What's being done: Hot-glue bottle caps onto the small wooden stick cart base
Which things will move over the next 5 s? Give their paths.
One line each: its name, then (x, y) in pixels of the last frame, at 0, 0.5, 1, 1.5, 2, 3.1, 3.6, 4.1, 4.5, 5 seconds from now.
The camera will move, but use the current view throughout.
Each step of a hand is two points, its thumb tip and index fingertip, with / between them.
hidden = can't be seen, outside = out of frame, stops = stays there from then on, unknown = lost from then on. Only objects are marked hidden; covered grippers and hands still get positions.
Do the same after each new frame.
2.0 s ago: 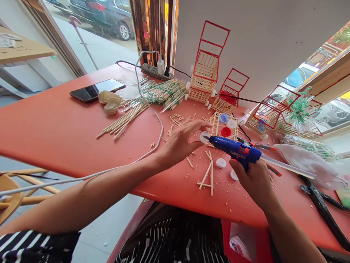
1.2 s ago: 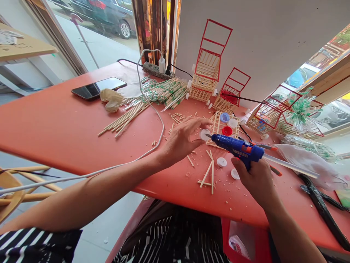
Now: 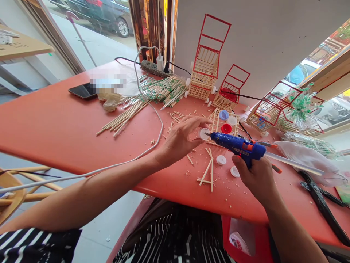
right hand: (229, 151)/(245, 166) (229, 151)/(243, 166) (228, 151)/(245, 167) (230, 151)/(247, 168) (229, 152)/(246, 168) (228, 154)/(242, 168) (237, 152)/(235, 157) (234, 155)/(235, 163) (232, 155)/(237, 164) (233, 154)/(249, 170)

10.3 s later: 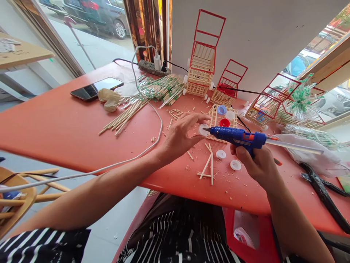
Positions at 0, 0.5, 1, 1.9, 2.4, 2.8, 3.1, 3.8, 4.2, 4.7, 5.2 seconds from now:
blue hot glue gun: (241, 138) (241, 133) (243, 143) (235, 146) stops
right hand: (233, 146)/(235, 155) (241, 142)/(233, 151) (239, 151)/(234, 161) (230, 153)/(239, 166) (230, 151)/(238, 165) (231, 150)/(241, 164) stops

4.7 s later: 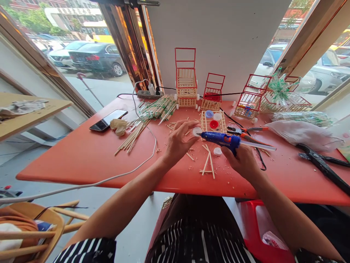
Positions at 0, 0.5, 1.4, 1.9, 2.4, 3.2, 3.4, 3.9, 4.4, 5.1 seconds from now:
blue hot glue gun: (223, 140) (223, 139) (228, 136) (224, 138) (226, 137) (241, 130) (241, 132) (242, 131) (245, 132) (242, 133)
white bottle cap: (197, 132) (198, 132) (198, 132) (197, 132) (198, 133) (201, 134) (201, 134) (215, 138) (223, 138) (217, 139)
left hand: (200, 135)/(199, 125) (200, 136)/(199, 125) (201, 137)/(200, 122) (199, 136)/(199, 122) (200, 136)/(199, 122) (205, 140)/(202, 123) (206, 140)/(201, 122) (219, 145)/(214, 123) (230, 144)/(213, 131) (225, 144)/(212, 130)
right hand: (221, 146)/(232, 156) (220, 145)/(233, 156) (225, 142)/(224, 152) (222, 145)/(226, 155) (223, 144)/(227, 154) (233, 137)/(227, 146) (227, 141)/(226, 148) (226, 140)/(226, 142) (227, 139)/(228, 138) (225, 141)/(227, 142)

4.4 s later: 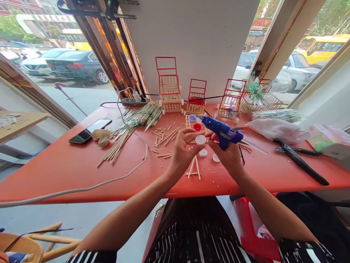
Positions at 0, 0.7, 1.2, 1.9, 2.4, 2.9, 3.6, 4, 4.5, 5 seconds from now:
blue hot glue gun: (223, 131) (221, 133) (219, 134) (224, 129) (222, 130) (223, 129) (231, 126) (229, 127) (218, 133) (212, 134)
white bottle cap: (201, 140) (196, 141) (193, 142) (157, 121) (168, 136) stops
white bottle cap: (203, 153) (203, 153) (203, 153) (203, 153) (203, 153) (203, 153) (197, 147) (192, 143) (195, 148) (198, 146)
left hand: (209, 144)/(194, 134) (205, 145)/(194, 133) (201, 146)/(194, 139) (164, 123)/(156, 117) (170, 139)/(169, 135) (168, 139)/(167, 130) (202, 153)/(203, 158) (191, 142)/(196, 139) (199, 145)/(195, 146) (201, 144)/(195, 143)
right hand: (207, 140)/(209, 139) (206, 141)/(208, 143) (205, 141)/(206, 144) (211, 136)/(212, 139) (209, 138)/(211, 141) (209, 137)/(212, 139) (217, 133)/(217, 139) (214, 135)/(214, 138) (205, 141)/(207, 142) (200, 144)/(202, 144)

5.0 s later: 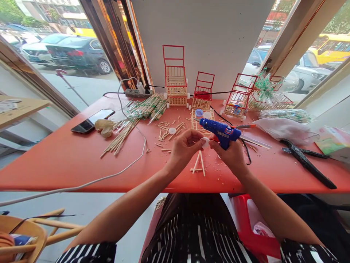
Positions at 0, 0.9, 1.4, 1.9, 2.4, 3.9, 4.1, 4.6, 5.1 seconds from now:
white bottle cap: (205, 142) (207, 144) (208, 145) (208, 144) (206, 143) (192, 132) stops
left hand: (210, 140)/(203, 139) (211, 146)/(206, 143) (211, 148)/(206, 144) (212, 148)/(207, 140) (210, 149)/(206, 142) (195, 134)/(191, 129) stops
right hand: (207, 140)/(209, 141) (210, 141)/(215, 145) (210, 141)/(214, 146) (211, 139)/(214, 146) (209, 139)/(213, 146) (214, 141)/(223, 148) stops

